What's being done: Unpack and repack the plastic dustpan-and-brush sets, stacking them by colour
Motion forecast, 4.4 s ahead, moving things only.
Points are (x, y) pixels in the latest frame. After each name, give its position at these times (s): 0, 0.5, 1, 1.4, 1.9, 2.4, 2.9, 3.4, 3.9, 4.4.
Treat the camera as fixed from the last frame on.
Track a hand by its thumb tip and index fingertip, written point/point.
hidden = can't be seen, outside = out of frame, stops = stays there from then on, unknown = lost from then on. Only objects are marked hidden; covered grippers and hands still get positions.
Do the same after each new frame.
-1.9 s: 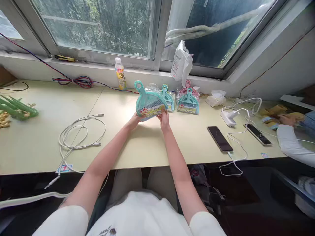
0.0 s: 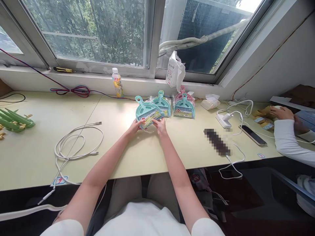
packaged teal dustpan-and-brush set: (149, 113) (148, 115) (138, 112) (142, 117) (144, 118) (149, 114) (163, 112) (160, 104) stops
left hand: (146, 121)/(146, 118) (145, 123)/(144, 118) (133, 119)/(135, 115) (136, 124)/(139, 121) unknown
right hand: (152, 119)/(157, 115) (152, 120)/(156, 118) (155, 120)/(153, 116) (153, 117)/(153, 118) (153, 119)/(154, 115) (156, 119)/(157, 117) (170, 119)/(171, 116) (166, 111)/(169, 107) (184, 106)/(190, 104) (191, 113)/(190, 112)

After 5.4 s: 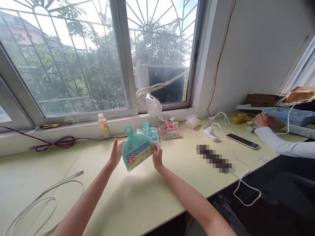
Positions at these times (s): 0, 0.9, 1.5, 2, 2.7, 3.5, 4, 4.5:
teal plastic dustpan: hidden (130, 150) (136, 152) (142, 150) (135, 152) (124, 156) (139, 166) (143, 166)
small teal hand brush: hidden (131, 149) (136, 152) (141, 149) (135, 151) (125, 155) (140, 168) (145, 168)
colourful paper label card: hidden (133, 157) (136, 158) (142, 155) (134, 158) (179, 160) stops
clear plastic bag: hidden (131, 154) (136, 156) (104, 149) (92, 155) stops
left hand: (117, 139)/(131, 140) (125, 153)/(124, 148) (123, 152)/(128, 151) (97, 154)/(105, 152) (114, 149)/(116, 147) (115, 149)/(117, 151) (131, 154)/(136, 154) (138, 154)/(140, 150)

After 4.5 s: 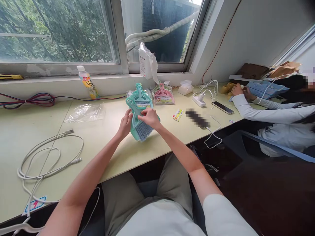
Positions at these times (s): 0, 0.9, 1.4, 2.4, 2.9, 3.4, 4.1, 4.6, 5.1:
teal plastic dustpan: (139, 124) (145, 127) (148, 129) (146, 127) (145, 126) (144, 124) (129, 118) stops
small teal hand brush: (141, 126) (174, 128) (151, 131) (148, 129) (148, 127) (147, 121) (131, 118) stops
colourful paper label card: (178, 115) (178, 115) (178, 115) (178, 115) (178, 115) (178, 115) (182, 115) (160, 142) (148, 150)
left hand: (134, 113)/(135, 110) (129, 121)/(128, 125) (134, 125)/(134, 127) (127, 125)/(134, 122) (126, 125)/(134, 121) (126, 125)/(134, 121) (127, 119)/(127, 115) (128, 120)/(125, 112) (127, 120)/(126, 112)
right hand: (138, 116)/(140, 117) (171, 121)/(173, 120) (145, 123)/(148, 119) (139, 124)/(140, 123) (140, 124)/(140, 123) (139, 123)/(140, 122) (164, 114)/(166, 109) (159, 158)/(157, 146) (155, 131)/(151, 132)

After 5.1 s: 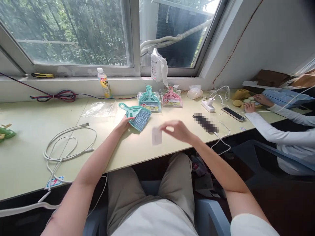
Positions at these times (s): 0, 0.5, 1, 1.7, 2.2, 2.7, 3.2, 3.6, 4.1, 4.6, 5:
teal plastic dustpan: (137, 117) (133, 113) (132, 112) (138, 112) (137, 115) (137, 113) (138, 112) (138, 111) (140, 109) (142, 108) (137, 113)
small teal hand brush: (139, 117) (133, 112) (133, 111) (139, 111) (138, 113) (138, 112) (138, 110) (139, 109) (141, 108) (142, 107) (139, 113)
colourful paper label card: (157, 136) (137, 111) (139, 113) (144, 113) (142, 114) (143, 113) (144, 113) (144, 111) (146, 111) (147, 109) (143, 115)
clear plastic bag: (100, 109) (100, 109) (100, 109) (100, 109) (102, 110) (104, 103) (118, 97) (117, 94) (134, 100) (136, 103) (138, 112)
left hand: (135, 118)/(135, 111) (133, 115)/(132, 111) (134, 117)/(131, 108) (125, 111)/(122, 108) (112, 118)/(114, 118) (114, 113)/(119, 107) (127, 111)/(122, 104) (120, 105)/(120, 104) (138, 115)/(139, 110) (132, 110)/(124, 108) (139, 116)/(138, 110)
right hand: (161, 129)/(158, 129) (136, 120)/(133, 117) (142, 115)/(145, 109) (146, 114)/(147, 113) (145, 116)/(146, 114) (145, 115)/(147, 113) (144, 114)/(146, 112) (145, 113)/(147, 112) (147, 113)/(149, 112) (147, 112)/(151, 110) (143, 116)/(146, 113)

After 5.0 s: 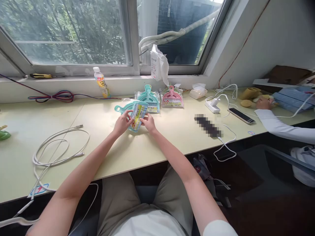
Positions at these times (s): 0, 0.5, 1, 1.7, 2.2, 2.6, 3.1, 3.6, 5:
teal plastic dustpan: (133, 115) (133, 116) (133, 116) (134, 116) (130, 120) (128, 121) (131, 118) (140, 108) (135, 112)
small teal hand brush: (134, 115) (134, 115) (133, 115) (135, 114) (132, 118) (131, 118) (133, 115) (140, 107) (134, 111)
colourful paper label card: (138, 117) (138, 117) (138, 116) (139, 117) (136, 120) (135, 121) (136, 116) (142, 113) (137, 117)
clear plastic bag: (131, 115) (133, 115) (133, 115) (131, 114) (125, 120) (123, 120) (128, 118) (140, 109) (135, 114)
left hand: (134, 119)/(134, 112) (134, 118)/(135, 117) (133, 116)/(134, 116) (133, 122)/(138, 117) (131, 119)/(133, 113) (129, 120)/(130, 112) (135, 120)/(135, 111) (134, 114)/(138, 115) (129, 121)/(132, 121)
right hand: (139, 118)/(142, 115) (137, 118)/(141, 116) (137, 118)/(141, 116) (140, 118)/(142, 116) (135, 121)/(137, 118) (133, 122)/(136, 118) (135, 119)/(138, 116) (144, 113)/(147, 111) (147, 112)/(146, 113)

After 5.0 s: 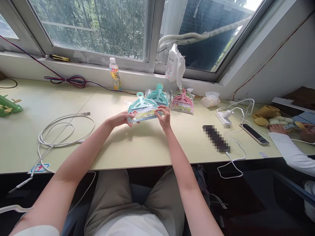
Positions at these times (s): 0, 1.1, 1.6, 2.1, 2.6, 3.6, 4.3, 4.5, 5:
teal plastic dustpan: (143, 109) (157, 102) stops
small teal hand brush: (143, 108) (158, 100) stops
colourful paper label card: (145, 115) (158, 107) stops
clear plastic bag: (143, 111) (157, 102) stops
left hand: (136, 117)/(139, 117) (154, 114)/(158, 110) (154, 116)/(158, 113) (156, 116)/(158, 114) (155, 117)/(159, 115) (154, 116)/(158, 117) stops
right hand: (155, 111)/(155, 112) (165, 109)/(170, 105) (220, 120)/(223, 121) (204, 127)/(216, 123) (205, 133)/(217, 130) (218, 139)/(210, 140) (215, 143)/(208, 144) stops

